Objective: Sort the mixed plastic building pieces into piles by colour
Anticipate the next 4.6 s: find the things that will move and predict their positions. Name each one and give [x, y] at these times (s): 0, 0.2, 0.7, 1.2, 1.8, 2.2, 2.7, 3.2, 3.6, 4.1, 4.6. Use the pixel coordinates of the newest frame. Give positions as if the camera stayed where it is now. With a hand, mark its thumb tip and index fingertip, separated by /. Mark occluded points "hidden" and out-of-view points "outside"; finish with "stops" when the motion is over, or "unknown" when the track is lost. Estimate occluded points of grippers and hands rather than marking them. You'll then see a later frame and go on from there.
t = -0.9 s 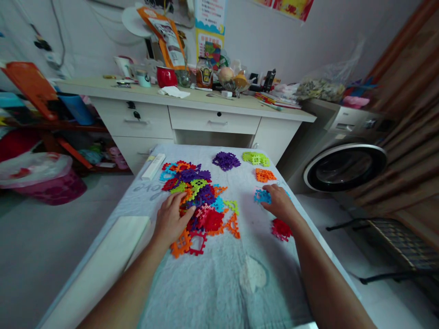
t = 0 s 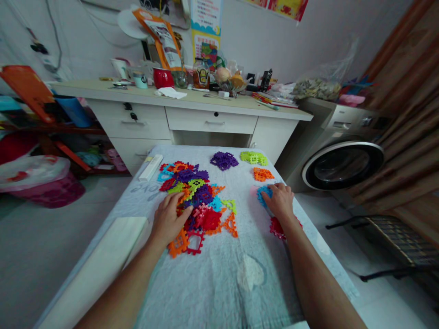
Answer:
lime green plastic piece: [230, 206] [230, 206] [230, 206] [232, 205] [239, 191] [261, 159] [260, 159] [260, 159] hidden hidden hidden
orange triangle piece: [230, 225] [230, 225] [230, 225] [230, 225] [230, 225] [230, 225] [230, 225] [230, 225] [230, 225] [228, 222] [236, 210]
right hand: [263, 192]/[268, 188] [260, 191]/[261, 187] [230, 212]/[230, 200] [234, 211]/[232, 199] [242, 198]/[241, 188] [262, 165]/[263, 160] unknown

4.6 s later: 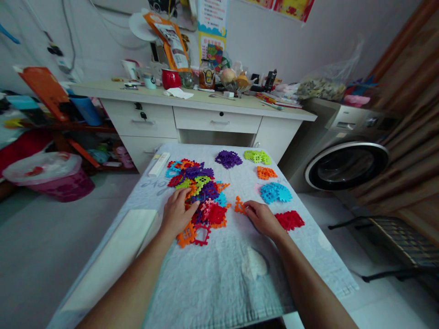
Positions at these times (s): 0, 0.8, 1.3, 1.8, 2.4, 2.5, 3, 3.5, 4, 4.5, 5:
orange triangle piece: [240, 206] [257, 185] [269, 171] [268, 171] hidden hidden hidden hidden hidden hidden hidden
red lattice square piece: [217, 214] [217, 214] [217, 214] [217, 214] [217, 214] [218, 214] [230, 204] [236, 211] [269, 210] [284, 222] hidden
left hand: [196, 200]/[193, 191] [197, 201]/[193, 190] [197, 200]/[192, 190] [196, 200]/[192, 190] [193, 199]/[191, 190] [193, 199]/[191, 190] [193, 200]/[192, 191] [193, 199]/[191, 191] [203, 206]/[201, 194] [213, 217]/[216, 208] [209, 215]/[216, 210]
right hand: [246, 210]/[242, 209] [262, 191]/[260, 189] [275, 174]/[274, 173] [276, 174]/[273, 171] [226, 217]/[223, 208] [223, 218]/[220, 210] [240, 207]/[235, 205] [237, 219]/[233, 205] [267, 217]/[266, 205] [282, 225]/[281, 214] [222, 225]/[218, 205]

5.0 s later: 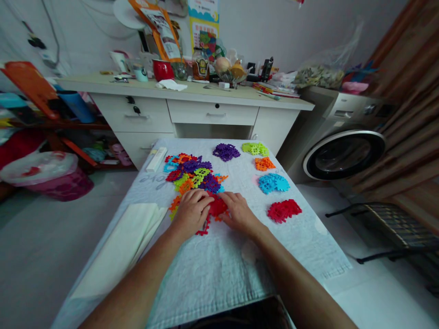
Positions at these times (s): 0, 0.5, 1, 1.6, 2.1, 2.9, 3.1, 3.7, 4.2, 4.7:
red triangle piece: [219, 207] [227, 207] [247, 198] [293, 209] [290, 209] hidden hidden hidden hidden hidden
small orange triangle piece: hidden hidden hidden hidden hidden [222, 205] [222, 206] [240, 191] [257, 163] [253, 163]
left hand: [208, 205]/[215, 201] [202, 201]/[204, 192] [199, 197]/[199, 192] [188, 191]/[188, 185] [186, 190]/[184, 185] [187, 191]/[186, 186] [188, 192]/[186, 186] stops
right hand: [221, 215]/[216, 196] [231, 213]/[223, 202] [249, 206]/[243, 192] [299, 216]/[289, 204] [289, 210]/[282, 200] [220, 218]/[220, 208] [220, 212]/[224, 207] [248, 196]/[242, 192] [264, 165]/[260, 166] [258, 163]/[256, 164]

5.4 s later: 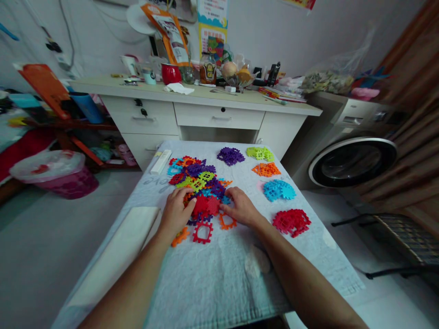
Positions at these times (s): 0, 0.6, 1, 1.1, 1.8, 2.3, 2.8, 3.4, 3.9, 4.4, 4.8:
solid red plastic piece: [212, 205] [215, 203] [217, 204] [221, 205] [301, 218] [293, 218] hidden hidden hidden hidden hidden
orange square frame piece: [228, 220] [228, 220] [228, 220] [228, 220] [228, 220] [228, 220] [228, 221] [237, 213] [240, 217] [257, 172] [258, 170]
right hand: [221, 206]/[224, 197] [215, 214]/[216, 199] [217, 214]/[219, 200] [223, 215]/[223, 199] [301, 222]/[302, 214] [286, 213]/[285, 204] [228, 234]/[223, 215] [238, 210]/[236, 207] [238, 221]/[238, 211] [258, 179]/[255, 169] [260, 170]/[258, 168]

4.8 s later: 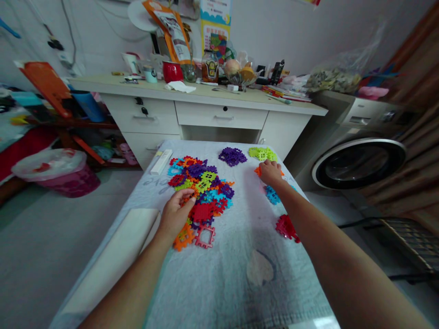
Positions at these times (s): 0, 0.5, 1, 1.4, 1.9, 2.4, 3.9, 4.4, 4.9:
solid red square piece: [203, 213] [203, 213] [200, 214] [198, 219] [202, 218] [246, 208] hidden hidden hidden
red square frame piece: [205, 237] [205, 237] [205, 237] [205, 237] [205, 237] [205, 237] [222, 231] [225, 229] [230, 225]
orange patterned square piece: [183, 238] [183, 238] [183, 238] [183, 238] [183, 238] [183, 238] [199, 225] [204, 214] [203, 216]
left hand: [195, 199]/[193, 192] [195, 199]/[194, 192] [195, 199]/[195, 193] [196, 200]/[195, 193] [195, 199]/[194, 193] [190, 197]/[190, 191] [210, 234]/[202, 196] [217, 217]/[205, 188] [209, 221]/[209, 196]
right hand: [262, 172]/[260, 169] [222, 213]/[219, 201] [207, 226]/[202, 208] [200, 232]/[199, 211] [206, 230]/[201, 212] [255, 218]/[246, 204] [217, 237]/[214, 218] [221, 238]/[225, 215] [229, 232]/[226, 218]

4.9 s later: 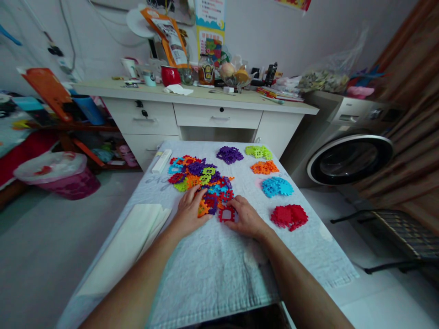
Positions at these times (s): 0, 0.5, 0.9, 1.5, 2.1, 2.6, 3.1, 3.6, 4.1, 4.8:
red square frame piece: [227, 214] [264, 205] [297, 212] [291, 215] hidden hidden hidden hidden hidden hidden
red window square piece: [226, 196] [226, 196] [226, 196] [226, 196] [226, 196] [229, 199] [254, 197] [281, 212] [299, 211] [293, 211]
right hand: [227, 223]/[224, 210] [265, 211]/[263, 200] [293, 216]/[293, 204] [287, 220]/[284, 205] [226, 203]/[226, 192] [225, 208]/[227, 194] [256, 206]/[252, 192] [281, 217]/[277, 204] [299, 214]/[301, 204] [289, 205]/[284, 199]

